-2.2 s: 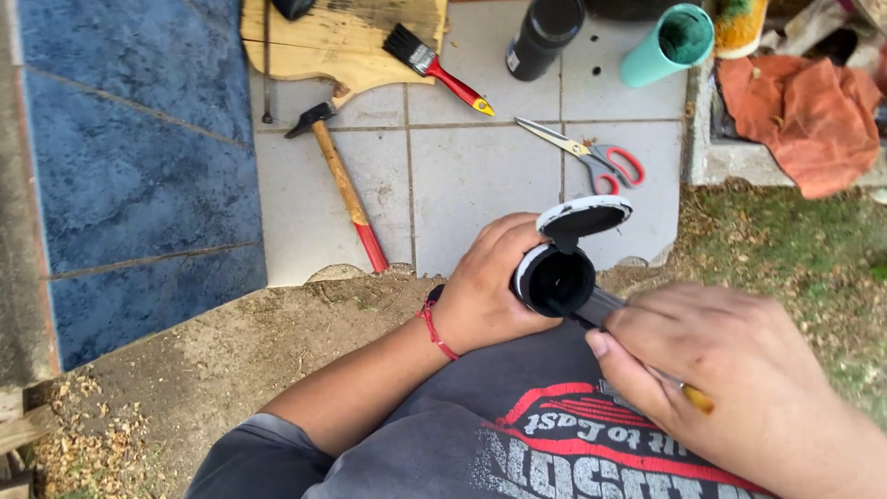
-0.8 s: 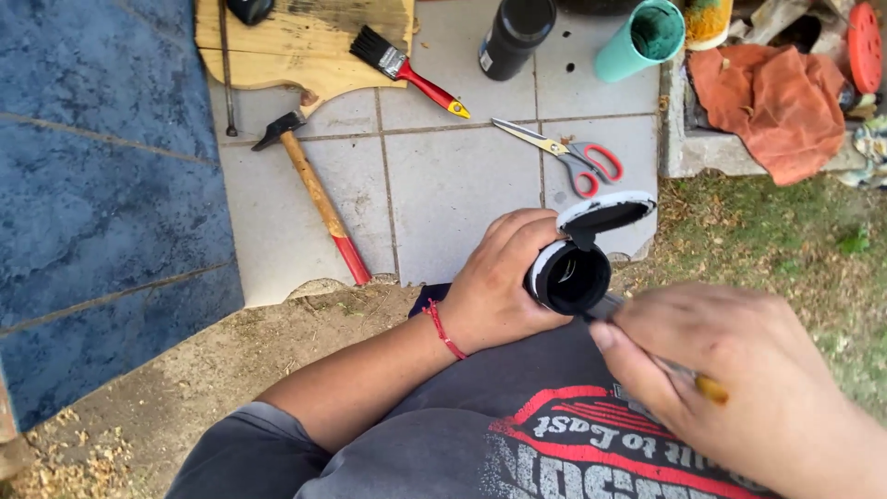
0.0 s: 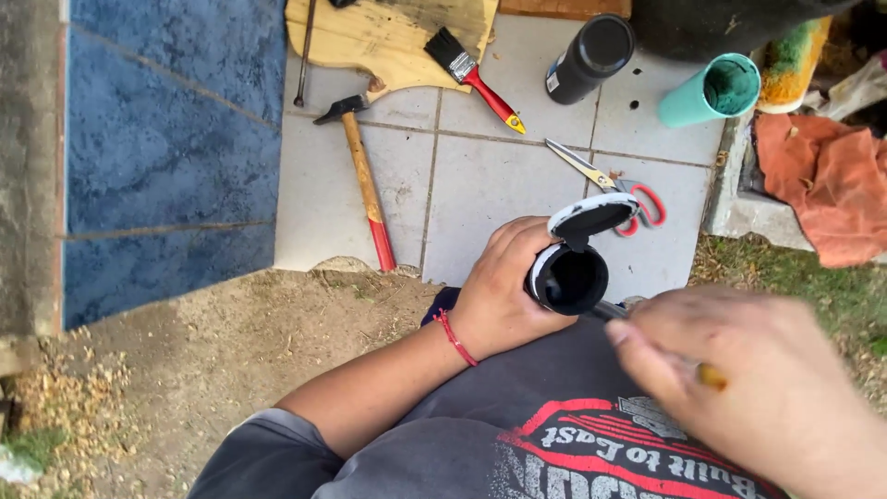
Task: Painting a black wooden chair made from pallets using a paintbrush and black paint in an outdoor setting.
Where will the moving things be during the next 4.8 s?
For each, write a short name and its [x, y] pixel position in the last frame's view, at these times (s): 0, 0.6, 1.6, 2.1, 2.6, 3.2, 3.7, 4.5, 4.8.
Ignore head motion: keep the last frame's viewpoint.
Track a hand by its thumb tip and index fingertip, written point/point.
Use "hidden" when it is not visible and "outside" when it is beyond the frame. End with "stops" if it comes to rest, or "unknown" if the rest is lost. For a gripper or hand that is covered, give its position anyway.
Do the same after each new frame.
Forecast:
small flip-lid jar of black paint: [568, 274] [613, 245] [571, 261] [580, 289] [574, 283] [577, 277] [582, 270] stops
thin black-handled artist brush: [640, 337] [686, 266] [638, 284] [636, 355] [666, 345] [664, 309] [633, 335] [665, 285] [644, 330]
left hand: [577, 302]/[564, 235] [636, 265]/[597, 220] [573, 283]/[552, 234] [581, 316]/[576, 249] [585, 304]/[576, 236] [592, 306]/[585, 257] [590, 294]/[578, 225] [589, 289]/[577, 219] [596, 286]/[580, 219]
right hand: [617, 325]/[643, 340] [671, 265]/[688, 274] [610, 281]/[642, 306] [617, 337]/[636, 354] [617, 343]/[641, 355] [640, 296]/[689, 347] [603, 317]/[628, 330] [616, 285]/[645, 313] [615, 308]/[639, 321]

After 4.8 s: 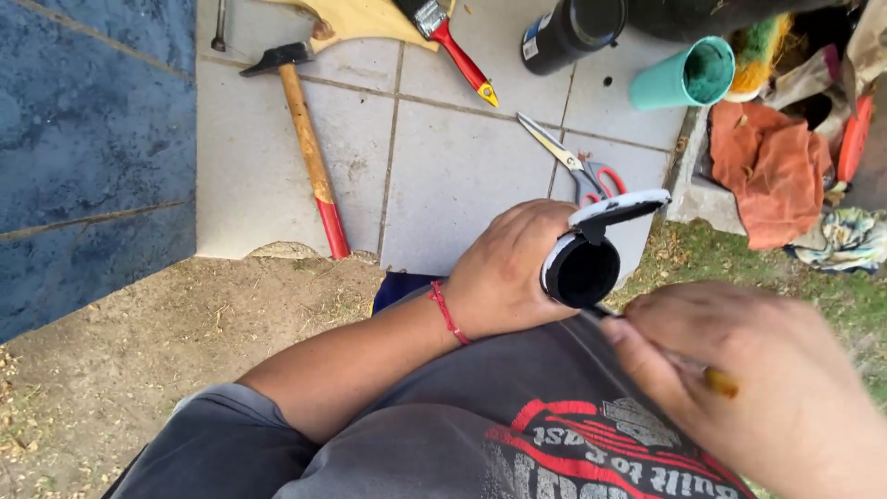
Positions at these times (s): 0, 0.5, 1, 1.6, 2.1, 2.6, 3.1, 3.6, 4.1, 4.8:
small flip-lid jar of black paint: [581, 266] [576, 260] [576, 258] [561, 237] [564, 249] [559, 253] [551, 255] [528, 240] [468, 169] [514, 181]
thin black-handled artist brush: [649, 342] [663, 325] [671, 301] [660, 283] [664, 287] [648, 309] [659, 290] [595, 270] [511, 188] [462, 210]
left hand: [588, 286]/[579, 214] [588, 282]/[580, 209] [587, 283]/[576, 211] [572, 266]/[557, 198] [580, 269]/[560, 200] [572, 273]/[557, 203] [567, 280]/[548, 209] [545, 263]/[526, 201] [484, 199]/[460, 137] [479, 196]/[476, 188]
right hand: [621, 321]/[638, 329] [631, 309]/[654, 337] [623, 303]/[640, 328] [639, 265]/[660, 318] [636, 272]/[667, 321] [616, 292]/[652, 316] [619, 295]/[643, 325] [564, 262]/[613, 304] [504, 191]/[518, 196] [475, 85]/[481, 54]

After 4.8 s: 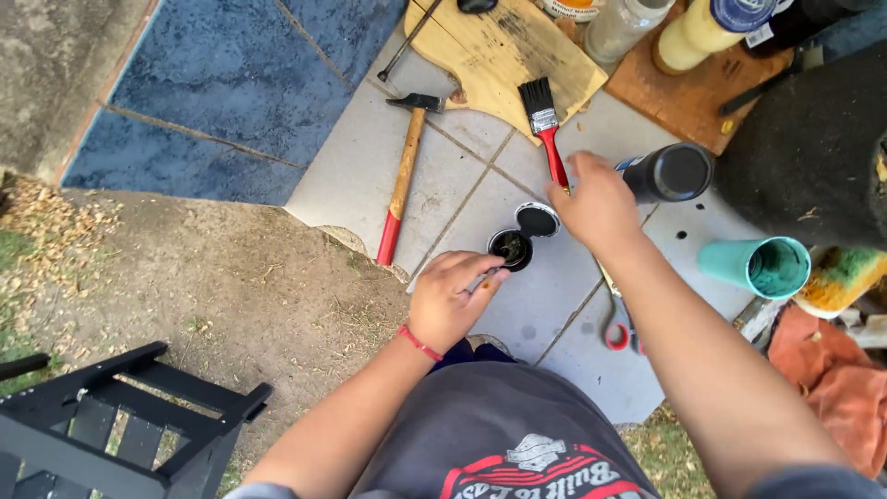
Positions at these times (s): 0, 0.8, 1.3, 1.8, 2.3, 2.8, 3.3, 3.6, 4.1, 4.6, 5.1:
thin black-handled artist brush: [485, 274] [475, 287] [438, 294] [442, 396] [427, 497] [388, 485] [417, 491] outside outside outside outside
wide red-handled paintbrush: [547, 133] [651, 173] [597, 310] [561, 356] [591, 353] [572, 366] [570, 373] [557, 370] [619, 370] [544, 396] [540, 370]
left hand: [505, 271]/[505, 262] [480, 294]/[478, 286] [429, 303]/[428, 293] [430, 437]/[426, 417] outside outside outside outside outside outside outside
right hand: [553, 189]/[570, 168] [664, 205]/[641, 202] [607, 328]/[603, 322] [582, 370]/[592, 369] [621, 370]/[604, 343] [609, 388]/[583, 338] [625, 386]/[600, 337] [613, 386]/[592, 337] [668, 369]/[629, 325] [600, 392]/[568, 350] [595, 375]/[570, 332]

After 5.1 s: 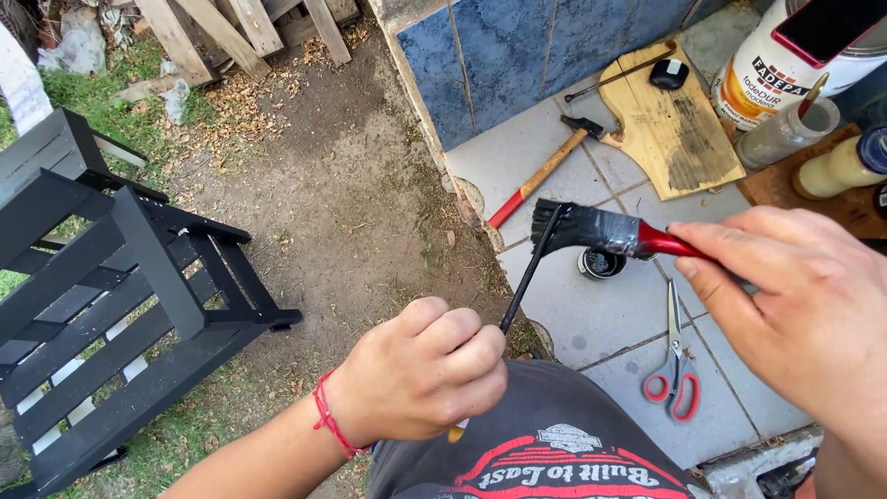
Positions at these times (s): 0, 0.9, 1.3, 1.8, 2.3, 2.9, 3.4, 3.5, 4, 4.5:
thin black-handled artist brush: [511, 313] [485, 309] [460, 285] [476, 313] [460, 315] [440, 305] [483, 307] [483, 311] [463, 299] [457, 313]
wide red-handled paintbrush: [643, 238] [645, 187] [609, 296] [614, 239] [581, 276] [574, 283] [593, 248] [602, 222] [594, 241] [627, 210]
left hand: [494, 367]/[489, 366] [463, 362]/[480, 359] [440, 345]/[467, 337] [451, 368]/[473, 366] [437, 365]/[466, 370] [436, 348]/[458, 366] [464, 365]/[483, 358] [468, 367]/[482, 362] [457, 351]/[480, 359] [442, 361]/[467, 370]
right hand: [682, 254]/[675, 224] [670, 212]/[673, 180] [642, 313]/[620, 283] [639, 250]/[622, 231] [619, 290]/[612, 251] [608, 303]/[592, 278] [627, 265]/[618, 240] [642, 236]/[632, 215] [630, 255]/[618, 231] [650, 230]/[635, 202]

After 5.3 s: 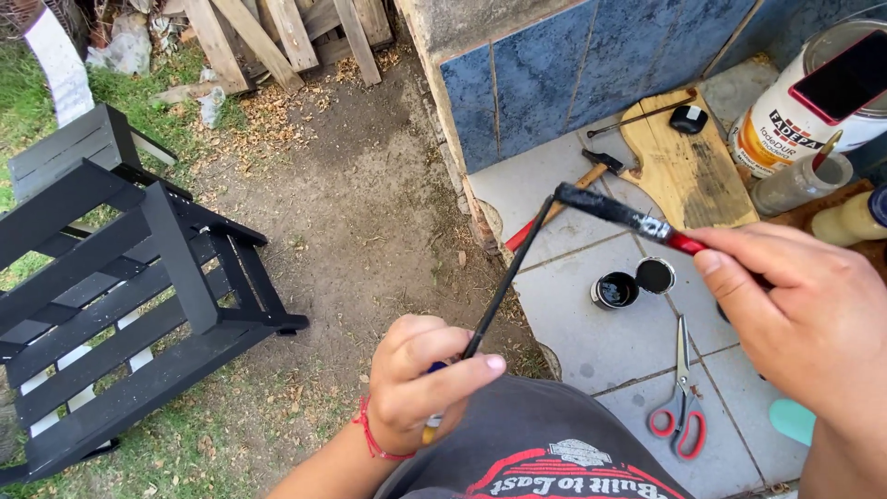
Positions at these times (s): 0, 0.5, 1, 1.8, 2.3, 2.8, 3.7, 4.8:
thin black-handled artist brush: [491, 313] [490, 310] [478, 282] [477, 292] [479, 293] [465, 280] [466, 282] [488, 313]
wide red-handled paintbrush: [671, 237] [634, 258] [591, 285] [603, 297] [602, 295] [609, 310] [694, 226] [690, 288]
left hand: [464, 374]/[497, 366] [476, 360]/[483, 358] [460, 343]/[458, 323] [466, 340]/[470, 328] [470, 336]/[478, 328] [448, 327]/[448, 305] [435, 331]/[435, 308] [469, 367]/[501, 360]
right hand: [702, 255]/[688, 235] [649, 280]/[639, 259] [609, 303]/[594, 287] [620, 313]/[603, 286] [631, 313]/[616, 288] [630, 316]/[609, 290] [701, 251]/[693, 231] [714, 307]/[693, 273]

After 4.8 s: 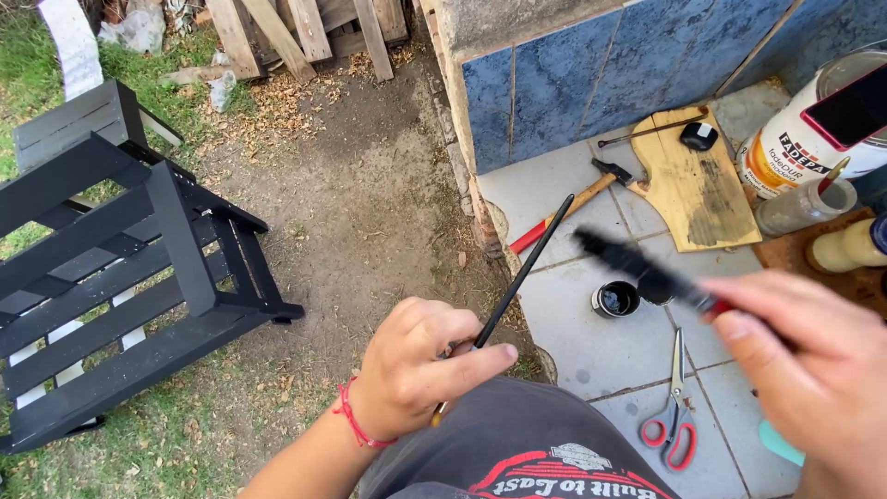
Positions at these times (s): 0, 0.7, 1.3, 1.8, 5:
small flip-lid jar of black paint: [615, 299] [615, 299] [615, 299] [615, 299] [10, 130]
thin black-handled artist brush: [500, 308] [521, 301] [547, 315] [824, 466] hidden
wide red-handled paintbrush: [697, 298] [642, 330] [736, 258] hidden hidden
left hand: [479, 360]/[510, 355] [492, 349]/[500, 356] [514, 348]/[524, 358] [809, 482]/[823, 488] [44, 121]/[0, 129]
right hand: [720, 318]/[701, 284] [677, 341]/[656, 311] [765, 292]/[756, 269] unknown

